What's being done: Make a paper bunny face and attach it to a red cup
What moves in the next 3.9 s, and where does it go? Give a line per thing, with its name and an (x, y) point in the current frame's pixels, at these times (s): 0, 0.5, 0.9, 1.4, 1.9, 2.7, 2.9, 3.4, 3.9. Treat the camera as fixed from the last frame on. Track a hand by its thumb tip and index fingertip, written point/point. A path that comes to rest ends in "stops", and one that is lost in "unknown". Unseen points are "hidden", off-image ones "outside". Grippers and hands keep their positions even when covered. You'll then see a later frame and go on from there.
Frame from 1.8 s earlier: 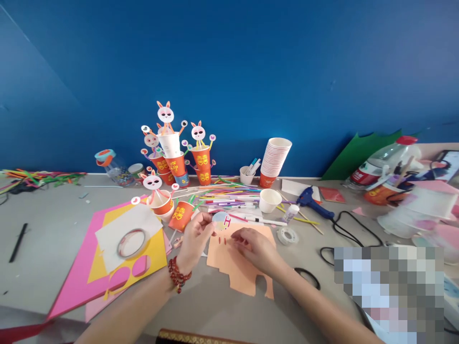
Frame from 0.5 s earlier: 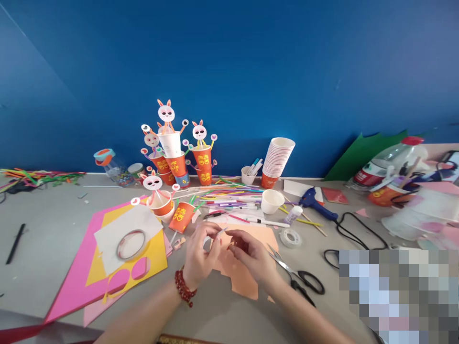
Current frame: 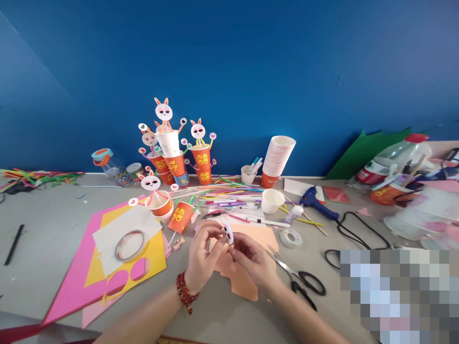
white paper bunny face: (228, 233) (225, 234) (232, 246) (239, 257) stops
small peach paper bunny ear: (231, 244) (233, 246) (244, 236) (240, 243) stops
left hand: (223, 237)/(223, 235) (222, 234)/(218, 229) (229, 243)/(225, 244) (239, 253)/(230, 257) stops
right hand: (231, 248)/(225, 238) (231, 248)/(231, 241) (247, 232)/(248, 232) (242, 239)/(241, 237) (241, 241)/(238, 239) (241, 241)/(238, 237) (241, 240)/(238, 237) (242, 239)/(238, 237) (239, 246)/(236, 236)

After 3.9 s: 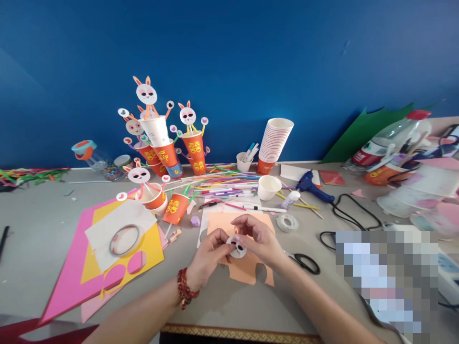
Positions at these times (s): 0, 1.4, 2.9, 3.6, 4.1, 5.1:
white paper bunny face: (237, 247) (208, 219) (228, 239) stops
small peach paper bunny ear: (237, 231) (201, 208) (225, 226) stops
left hand: (236, 243)/(228, 246) (207, 221)/(203, 222) (228, 237)/(217, 240) stops
right hand: (236, 235)/(232, 225) (223, 233)/(216, 230) (237, 228)/(238, 221) stops

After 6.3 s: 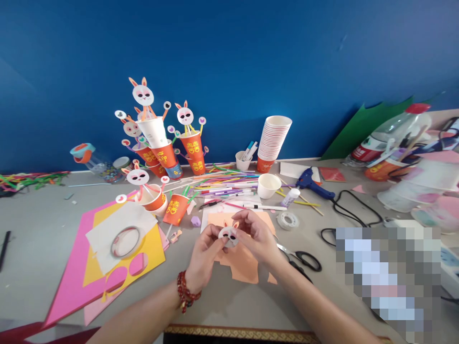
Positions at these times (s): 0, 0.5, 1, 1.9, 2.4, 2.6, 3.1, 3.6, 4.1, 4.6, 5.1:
white paper bunny face: (229, 236) (230, 235) (230, 235) (229, 231) (232, 235) (236, 242) stops
small peach paper bunny ear: (226, 224) (227, 222) (226, 222) (222, 220) (229, 224) (235, 231) stops
small peach paper bunny ear: (236, 225) (237, 223) (236, 223) (232, 219) (238, 224) (243, 232) (239, 234) stops
small white glue bottle: (293, 195) (293, 195) (293, 195) (293, 195) (293, 195) (293, 195) (295, 193) (258, 211) (230, 233) (232, 235) (233, 237)
purple glue bottle cap: (196, 222) (196, 222) (196, 222) (196, 222) (196, 222) (196, 222) (196, 222) (206, 223) (219, 225) (223, 230) (225, 234)
left hand: (227, 236)/(222, 240) (226, 234)/(224, 236) (224, 233)/(222, 237) (220, 229)/(218, 233) (224, 232)/(222, 234) (226, 238)/(226, 242) (218, 230)/(220, 231) (201, 222)/(205, 214) (214, 221)/(218, 216) (218, 231)/(221, 222) (224, 239)/(228, 228)
right hand: (234, 228)/(234, 221) (235, 227)/(235, 219) (236, 227)/(234, 218) (245, 215)/(244, 208) (291, 194)/(294, 191) (301, 193)/(314, 181) (285, 195)/(287, 195) (257, 217)/(250, 216) (238, 243)/(230, 239) (238, 244)/(231, 239) (235, 245)/(227, 239)

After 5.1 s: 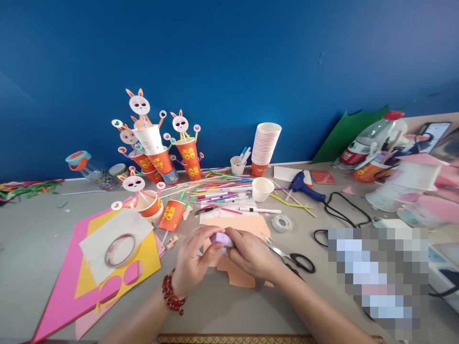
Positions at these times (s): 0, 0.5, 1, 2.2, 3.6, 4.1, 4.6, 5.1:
white paper bunny face: (227, 247) (227, 247) (228, 245) (225, 235) (236, 223) (234, 235) hidden hidden
small peach paper bunny ear: (227, 234) (227, 234) (227, 233) (220, 225) (231, 213) (228, 224) hidden hidden
small peach paper bunny ear: (235, 238) (235, 238) (235, 237) (229, 224) (242, 215) (236, 223) hidden hidden
small white glue bottle: (228, 241) (288, 193) (281, 199) stops
purple glue bottle cap: (220, 238) (296, 187) (287, 191) stops
red paper cup with green straws: (171, 216) (171, 216) (171, 216) (171, 216) (174, 212) (191, 217) (218, 241) (221, 252)
left hand: (219, 243)/(223, 232) (220, 244)/(223, 226) (228, 250)/(225, 234) (221, 234)/(214, 240) (182, 225)/(177, 210) (191, 232)/(184, 212) (211, 254)/(207, 244) (220, 260)/(213, 210)
right hand: (230, 249)/(222, 243) (281, 194)/(285, 197) (280, 207)/(285, 197) (228, 239)/(234, 244) (241, 224)/(245, 233) (240, 232)/(247, 240) (234, 253)/(229, 226) (231, 258)/(226, 238)

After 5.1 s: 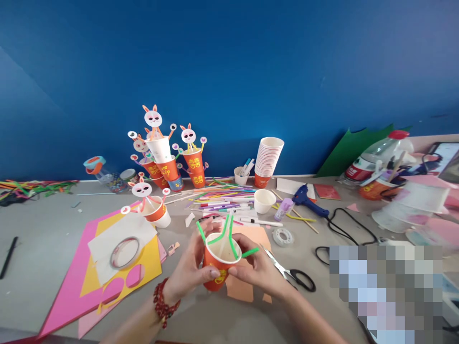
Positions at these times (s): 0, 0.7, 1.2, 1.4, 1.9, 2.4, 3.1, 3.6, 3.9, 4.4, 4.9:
red paper cup with green straws: (219, 262) (204, 263) (204, 265) (203, 265) (200, 266) (204, 267) (198, 266) stops
large thin white tape roll: (125, 252) (125, 252) (125, 252) (125, 252) (125, 252) (125, 252) (127, 248) (121, 256) (213, 237) (223, 234) (223, 233)
left hand: (218, 269)/(214, 219) (207, 245)/(206, 224) (208, 248)/(193, 221) (205, 246)/(191, 221) (200, 244)/(189, 222) (204, 247)/(197, 226) (152, 245)/(149, 241) (133, 262)/(129, 264) (211, 256)/(214, 252) (227, 253)/(233, 251) (227, 253)/(234, 251)
right hand: (229, 269)/(225, 248) (258, 228)/(256, 228) (300, 209)/(300, 209) (300, 209)/(301, 209) (289, 214)/(289, 214) (288, 217)/(288, 219) (277, 223)/(278, 225) (270, 225)/(269, 227) (238, 254)/(234, 242) (239, 246)/(239, 245) (239, 246)/(239, 247)

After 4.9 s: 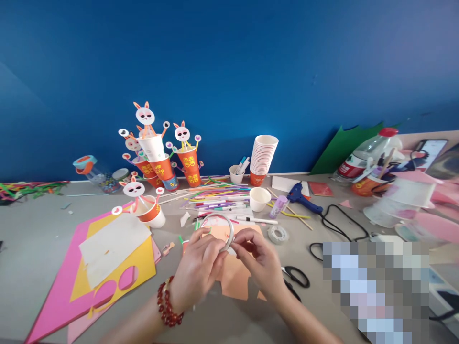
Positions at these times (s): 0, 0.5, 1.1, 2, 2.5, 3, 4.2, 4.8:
red paper cup with green straws: (189, 267) (189, 267) (189, 267) (189, 267) (189, 267) (189, 267) (197, 276) (216, 300)
large thin white tape roll: (217, 232) (217, 232) (217, 232) (219, 232) (220, 234) (182, 206) (177, 221) (177, 221)
small piece of white tape: hidden hidden hidden hidden (229, 249) (237, 235) (238, 229) (226, 242)
left hand: (221, 252)/(228, 250) (220, 251)/(227, 250) (218, 251)/(226, 249) (214, 252)/(223, 251) (215, 252)/(223, 253) (179, 213)/(182, 213) (198, 262)/(199, 265) (221, 282)/(224, 287)
right hand: (233, 244)/(233, 246) (232, 244)/(232, 247) (234, 245)/(236, 248) (232, 250)/(233, 255) (234, 256)/(232, 258) (246, 236)/(244, 238) (242, 230)/(244, 233) (232, 241)/(234, 244)

